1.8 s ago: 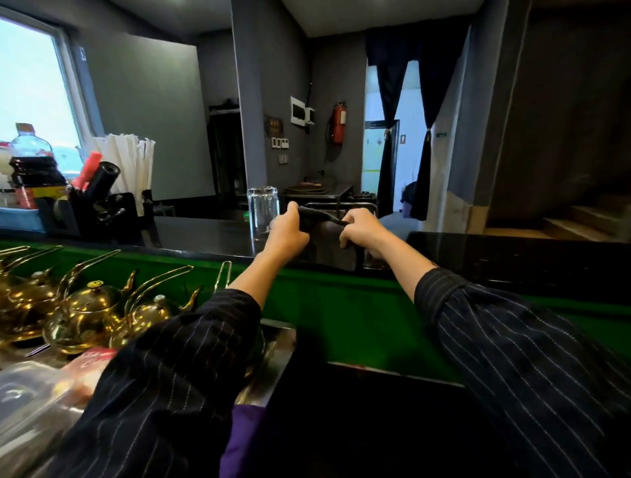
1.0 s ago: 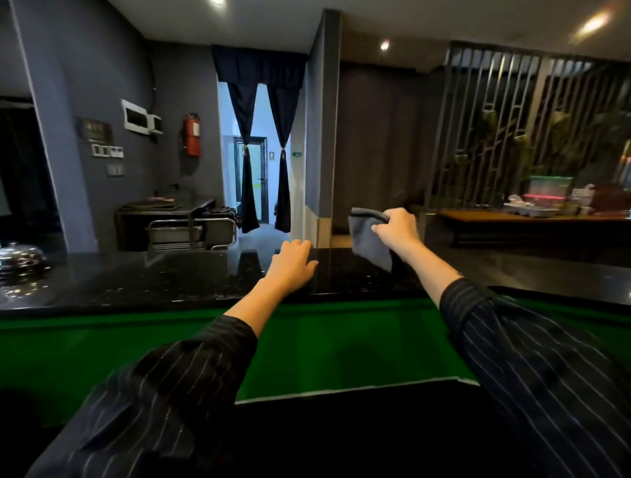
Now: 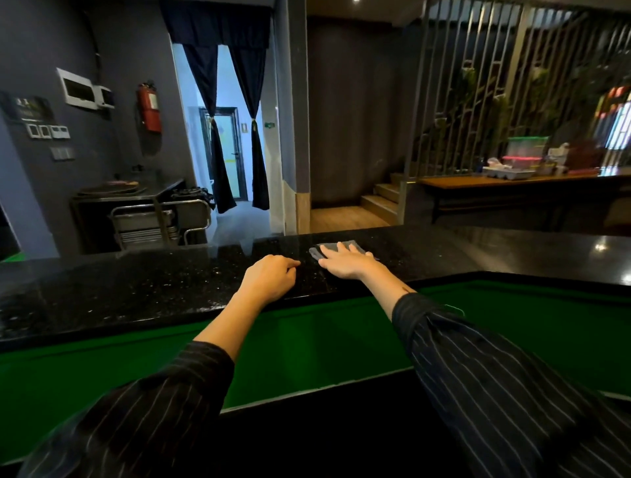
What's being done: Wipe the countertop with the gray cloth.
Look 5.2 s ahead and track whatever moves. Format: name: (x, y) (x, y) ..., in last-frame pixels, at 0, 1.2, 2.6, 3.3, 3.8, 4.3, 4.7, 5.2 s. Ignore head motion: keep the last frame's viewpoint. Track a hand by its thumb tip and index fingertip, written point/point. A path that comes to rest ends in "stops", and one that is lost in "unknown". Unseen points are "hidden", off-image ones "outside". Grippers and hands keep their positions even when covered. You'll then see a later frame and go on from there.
gray cloth: (336, 251) (291, 240) (338, 242) (345, 251) (315, 255) (287, 251) (251, 248) (215, 256)
left hand: (293, 267)/(301, 260) (298, 266)/(304, 254) (299, 266)/(306, 255) (263, 293)/(267, 280) (234, 316)/(242, 283) (229, 309)/(228, 288) (215, 292)/(228, 276) (215, 293)/(228, 277)
right hand: (321, 260)/(323, 247) (287, 246)/(283, 234) (338, 250)/(330, 238) (327, 255)/(331, 244) (299, 262)/(303, 248) (275, 258)/(277, 245) (247, 253)/(247, 241) (215, 263)/(205, 252)

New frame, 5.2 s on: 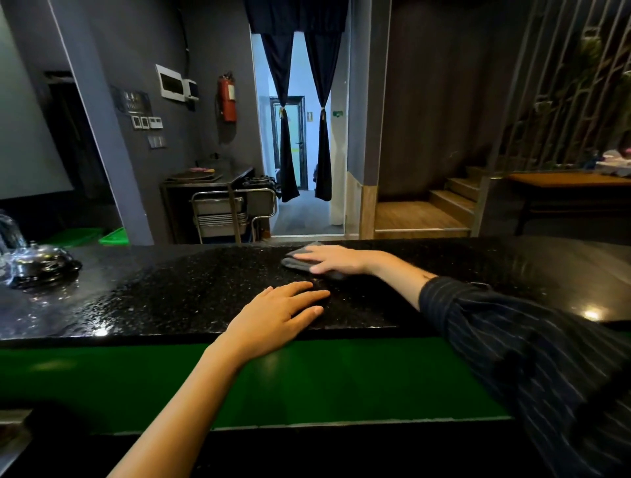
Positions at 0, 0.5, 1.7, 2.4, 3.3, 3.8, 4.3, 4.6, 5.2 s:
gray cloth: (309, 259) (263, 260) (206, 259) (175, 265) (130, 283) (100, 301) (136, 310) (252, 291) (289, 291)
left hand: (319, 308)/(331, 288) (303, 302)/(305, 292) (100, 291)/(127, 287) (38, 319)/(80, 302) (55, 385)/(41, 309) (43, 388)/(36, 308) (88, 370)/(91, 301) (151, 388)/(155, 304) (153, 368)/(159, 303)
right hand: (309, 267)/(297, 253) (263, 276)/(252, 260) (202, 268)/(200, 254) (174, 272)/(171, 257) (129, 295)/(126, 277) (89, 311)/(96, 287) (106, 324)/(125, 299) (236, 301)/(246, 278) (268, 307)/(285, 277)

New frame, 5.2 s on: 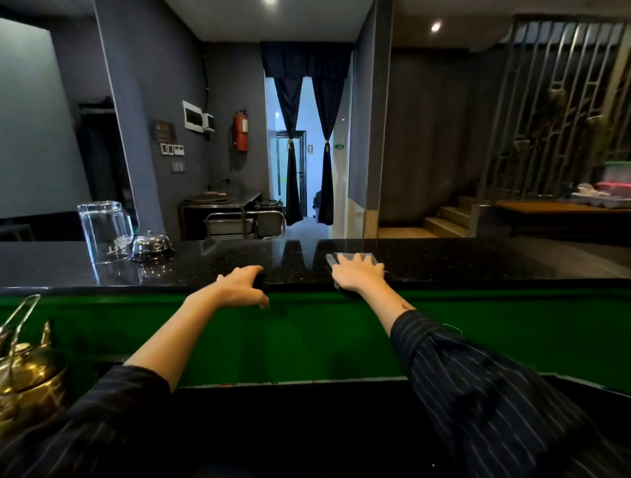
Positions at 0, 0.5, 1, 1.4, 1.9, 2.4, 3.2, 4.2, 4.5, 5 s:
gray cloth: (350, 261) (341, 262) (412, 267) (423, 257) (433, 252) (477, 263) (475, 252) (434, 240) (444, 247) (381, 239)
left hand: (267, 305)/(260, 267) (344, 264)/(329, 262) (429, 270)/(420, 260) (447, 262)/(429, 256) (461, 257)/(438, 248) (480, 276)/(479, 265) (483, 261)/(478, 253) (457, 244)/(440, 239) (461, 259)/(451, 253) (404, 246)/(390, 239)
right hand: (338, 270)/(343, 254) (378, 261)/(372, 271) (459, 259)/(448, 257) (487, 252)/(472, 252) (515, 253)/(507, 250) (515, 257)/(503, 257) (512, 256)/(508, 254) (501, 255)/(499, 248) (486, 258)/(492, 249) (452, 258)/(444, 256)

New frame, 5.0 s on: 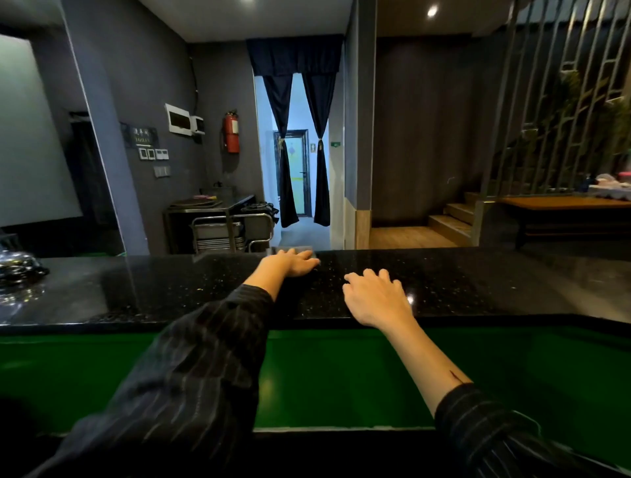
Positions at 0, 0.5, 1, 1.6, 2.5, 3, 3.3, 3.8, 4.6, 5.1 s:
gray cloth: (294, 253) (224, 266) (247, 275) (269, 276) (301, 287) (152, 283) (197, 281) (175, 259) (122, 294) (46, 286)
left hand: (318, 262)/(311, 252) (242, 273)/(244, 265) (262, 290)/(268, 278) (292, 286)/(294, 272) (319, 299)/(321, 282) (163, 290)/(176, 277) (214, 292)/(223, 277) (193, 268)/(199, 258) (124, 307)/(157, 294) (48, 300)/(73, 288)
right hand: (351, 282)/(352, 277) (354, 283)/(350, 274) (309, 275)/(310, 266) (317, 250)/(317, 266) (340, 282)/(339, 278) (221, 281)/(236, 289) (223, 281)/(236, 282) (212, 273)/(232, 276) (208, 281)/(227, 286) (215, 277)/(227, 280)

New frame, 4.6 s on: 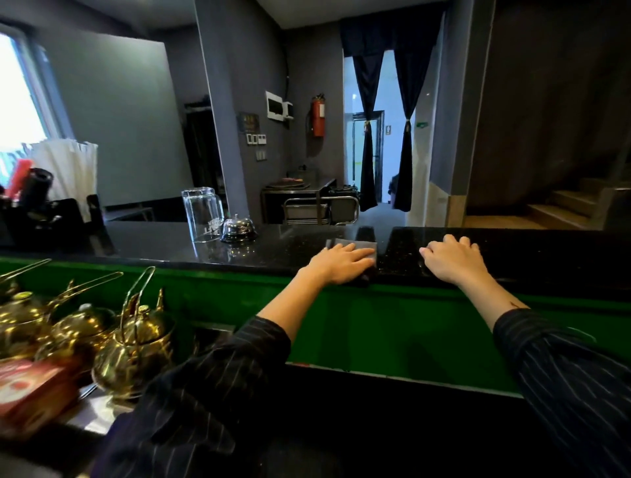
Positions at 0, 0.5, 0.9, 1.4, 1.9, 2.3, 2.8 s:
gray cloth: (354, 252) (284, 242) (327, 265) (384, 318) (356, 360) (252, 287) (193, 242)
left hand: (372, 261)/(369, 256) (291, 253)/(297, 246) (314, 291)/(341, 255) (375, 319)/(386, 304) (343, 386)/(324, 373) (220, 295)/(224, 287) (172, 234)/(172, 230)
right hand: (428, 246)/(432, 253) (430, 244)/(429, 248) (425, 247)/(433, 260) (408, 312)/(393, 295) (372, 343)/(373, 332) (280, 275)/(290, 256) (217, 241)/(218, 229)

